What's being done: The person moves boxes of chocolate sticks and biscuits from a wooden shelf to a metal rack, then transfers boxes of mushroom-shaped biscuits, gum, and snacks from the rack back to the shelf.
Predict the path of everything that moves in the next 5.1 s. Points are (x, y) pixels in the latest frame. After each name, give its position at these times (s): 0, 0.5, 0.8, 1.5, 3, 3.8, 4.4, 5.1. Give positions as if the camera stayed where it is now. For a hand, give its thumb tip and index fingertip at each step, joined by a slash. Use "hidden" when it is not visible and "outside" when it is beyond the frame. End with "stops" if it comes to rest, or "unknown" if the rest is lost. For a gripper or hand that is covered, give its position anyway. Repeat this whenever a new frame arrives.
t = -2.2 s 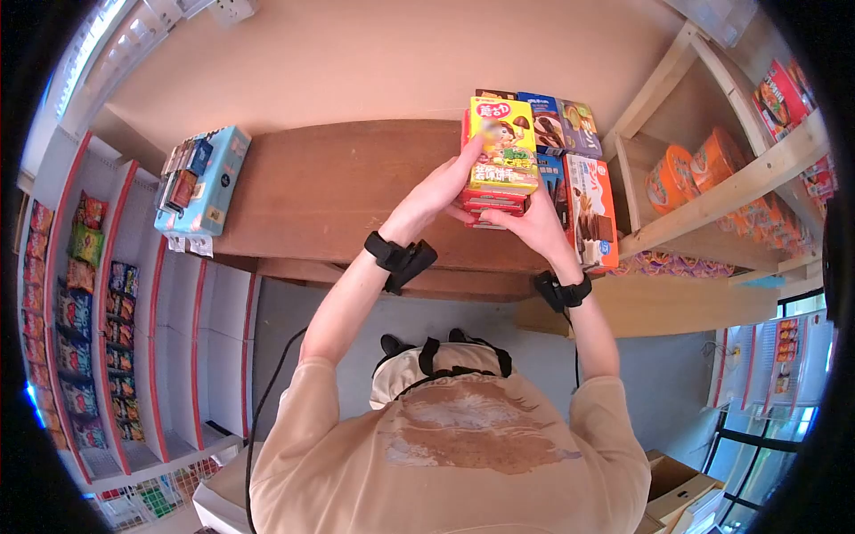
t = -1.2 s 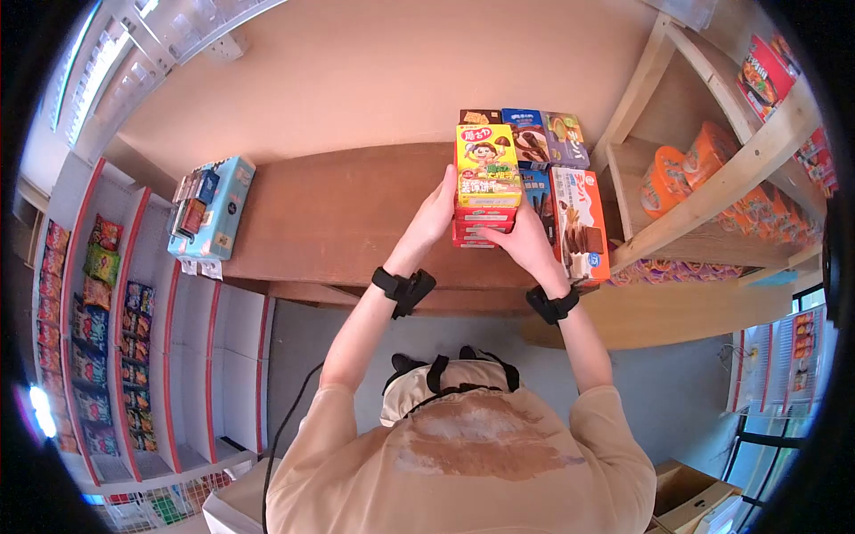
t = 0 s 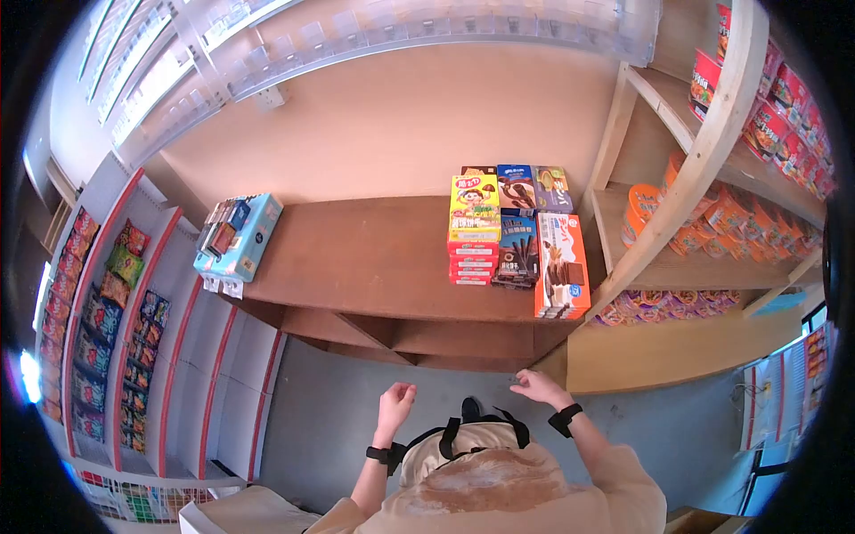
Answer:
left hand: (414, 386)/(413, 389) (427, 468)/(425, 466) (473, 485)/(471, 484) (687, 418)/(680, 418) (779, 353)/(774, 354) (788, 339)/(785, 340) (795, 356)/(792, 357) (796, 365)/(792, 366)
right hand: (511, 388)/(518, 378) (547, 450)/(555, 444) (579, 474)/(584, 473) (690, 450)/(688, 451) (803, 361)/(802, 362) unknown

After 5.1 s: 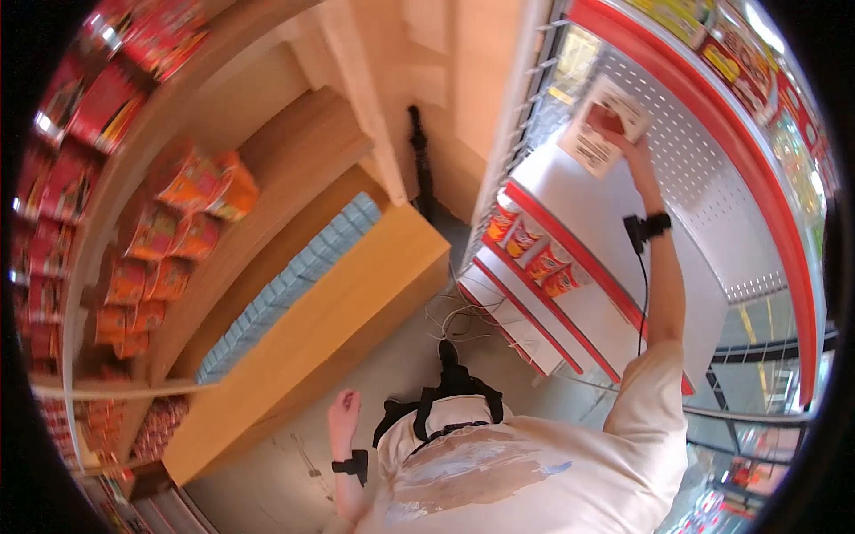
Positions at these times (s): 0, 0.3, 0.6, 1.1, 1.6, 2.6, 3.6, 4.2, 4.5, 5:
stack of white chocolate biscuit boxes: (604, 127) (560, 198) (347, 380) (266, 503) (226, 518) outside (138, 510) (117, 483) (108, 469) (104, 451)
left hand: (356, 394)/(355, 393) (344, 413)/(342, 409) (315, 461)/(315, 455) (278, 521)/(264, 511) (234, 527)/(234, 523) outside (147, 516)/(148, 513) (122, 487)/(125, 481) (110, 472)/(115, 466) (106, 452)/(109, 447)
right hand: (609, 133)/(616, 114) (580, 216)/(576, 187) (370, 399)/(353, 362) (271, 503)/(258, 482) (228, 512)/(222, 503) outside/(193, 533) (146, 512)/(140, 501) (140, 490)/(140, 481) stops

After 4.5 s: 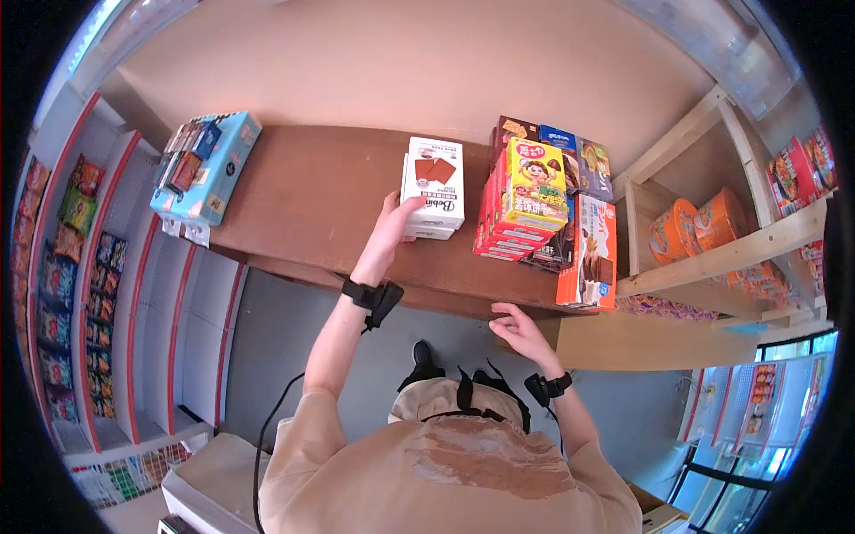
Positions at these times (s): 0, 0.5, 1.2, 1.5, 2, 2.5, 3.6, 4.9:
stack of white chocolate biscuit boxes: (433, 186) (464, 150) (474, 150) (474, 150) hidden hidden hidden hidden
left hand: (423, 196)/(405, 193) (451, 154)/(436, 153) (394, 226)/(396, 223) (469, 376)/(459, 366) (598, 419)/(592, 410) (639, 393)/(633, 387) (719, 383)/(714, 381) (750, 380)/(748, 378)
right hand: (492, 327)/(495, 307) (487, 327)/(492, 307) (510, 354)/(512, 336) (554, 374)/(553, 357) (639, 417)/(639, 408) (684, 402)/(684, 396) (746, 380)/(744, 377) (791, 380)/(791, 377)

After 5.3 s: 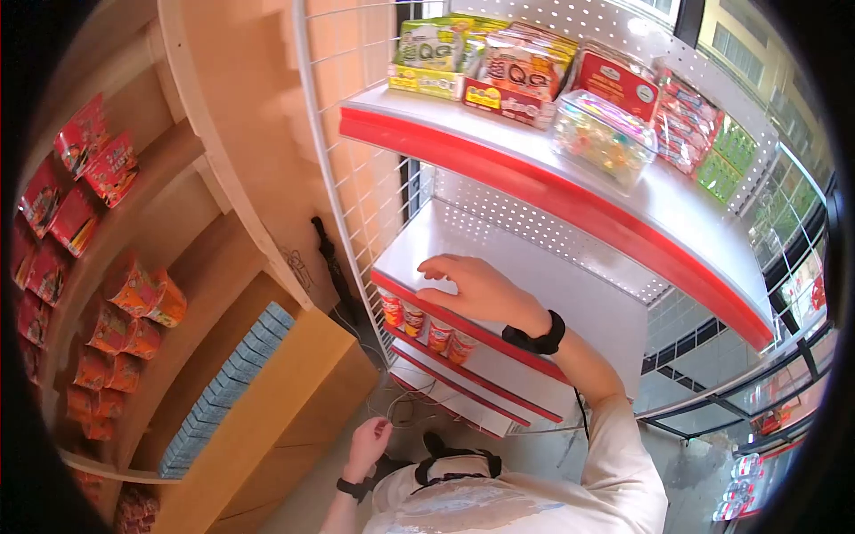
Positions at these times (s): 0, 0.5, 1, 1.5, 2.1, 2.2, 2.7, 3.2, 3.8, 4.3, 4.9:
pink gum multipack: (684, 124) (684, 124) (684, 124) (686, 126) (689, 129) (692, 131) (713, 86) (502, 139) (401, 390) (383, 429) (358, 438)
left hand: (390, 425)/(386, 421) (413, 424)/(410, 415) (407, 438)/(406, 431) (375, 432)/(373, 427) (382, 439)/(379, 433) (381, 439)/(378, 433) (373, 435)/(372, 429) (371, 422)/(345, 394) (402, 427)/(372, 395) (383, 455)/(363, 428) (361, 463)/(339, 439)
right hand: (428, 293)/(427, 271) (506, 302)/(521, 273) (681, 80)/(682, 60) (682, 120)/(689, 74) (694, 128)/(692, 92) (696, 127)/(693, 91) (722, 84)/(719, 42) (600, 155)/(589, 39) (402, 390)/(378, 341) (717, 117)/(720, 95) (743, 167)/(742, 142)

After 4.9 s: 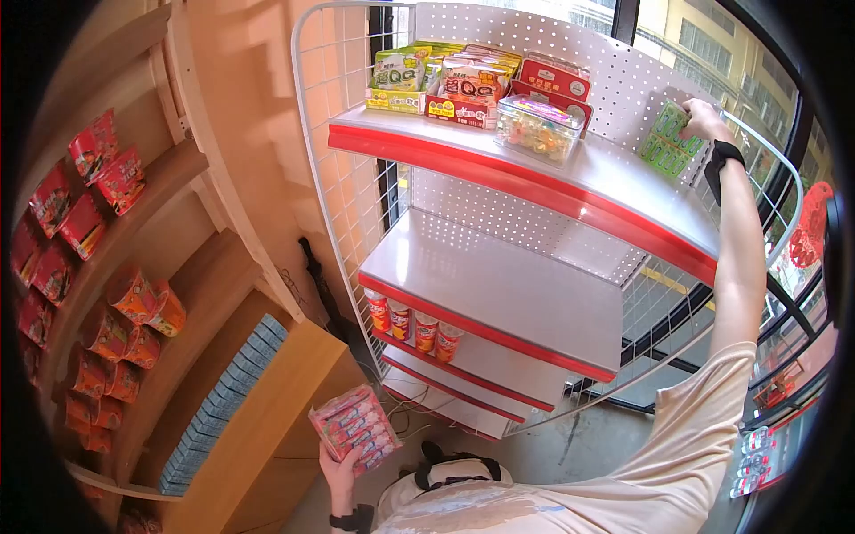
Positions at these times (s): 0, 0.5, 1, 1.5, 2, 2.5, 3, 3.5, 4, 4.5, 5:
pink gum multipack: (355, 429) (341, 429) (317, 444) (290, 504) (288, 522) (258, 519) (277, 467) (303, 404) (292, 378) stops
green gum multipack: (671, 140) (662, 53) (326, 440) (315, 482) (313, 502) (279, 506) (294, 461) (299, 382) (293, 358) stops
left hand: (359, 449)/(337, 429) (343, 447)/(321, 428) (313, 462)/(293, 445) (293, 511)/(285, 499) (302, 530)/(298, 519) (272, 528)/(274, 515) (292, 475)/(289, 464) (304, 483)/(308, 480) (328, 507)/(335, 508) (320, 491)/(312, 492) (337, 477)/(332, 473)
right hand: (686, 139)/(683, 118) (674, 44)/(674, 30) (349, 405)/(321, 363) (284, 469)/(277, 455) (276, 486)/(267, 473) (282, 493)/(273, 477) (312, 457)/(315, 450) (311, 383)/(313, 378) (303, 360)/(309, 353) (323, 379)/(331, 370) (258, 262)/(280, 235)

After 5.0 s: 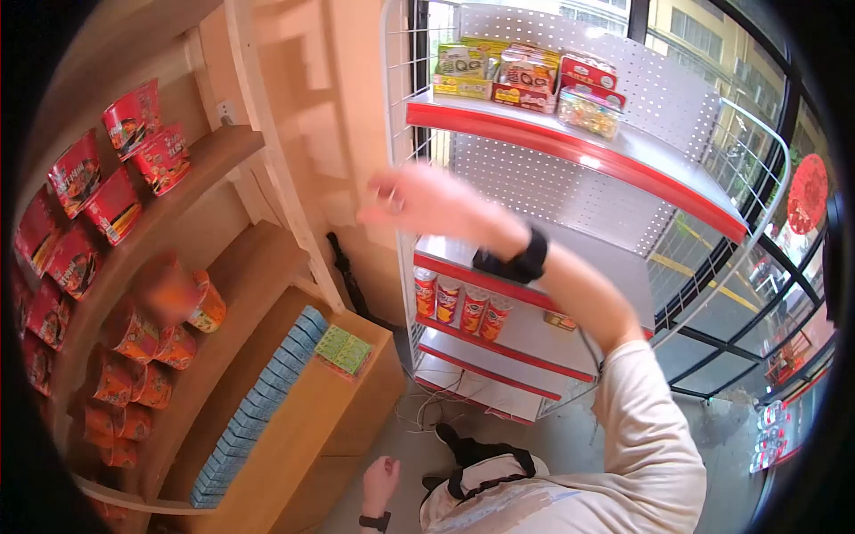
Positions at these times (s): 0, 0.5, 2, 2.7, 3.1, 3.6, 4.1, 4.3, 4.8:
clear tub of colourful candy: (589, 113) (589, 113) (592, 106) (538, 119) (457, 209) (418, 323) (384, 440) (366, 474) (349, 502)
red Daily Nuts packets: (589, 77) (589, 77) (598, 60) (584, 81) (590, 88) (592, 86) (533, 40) (404, 158) (341, 337)
left hand: (399, 463)/(392, 461) (406, 444)/(400, 439) (609, 131)/(579, 88) (558, 146)/(521, 93) (485, 238)/(437, 201) (443, 343)/(398, 322) (405, 452)/(366, 443) (386, 484)/(347, 478) (368, 510)/(333, 511)
right hand: (368, 218)/(382, 196) (582, 64)/(595, 57) (606, 66)/(597, 49) (593, 69)/(587, 55) (600, 74)/(602, 66) (596, 72)/(588, 57) (581, 5)/outside (424, 132)/(411, 118) (347, 329)/(346, 328)

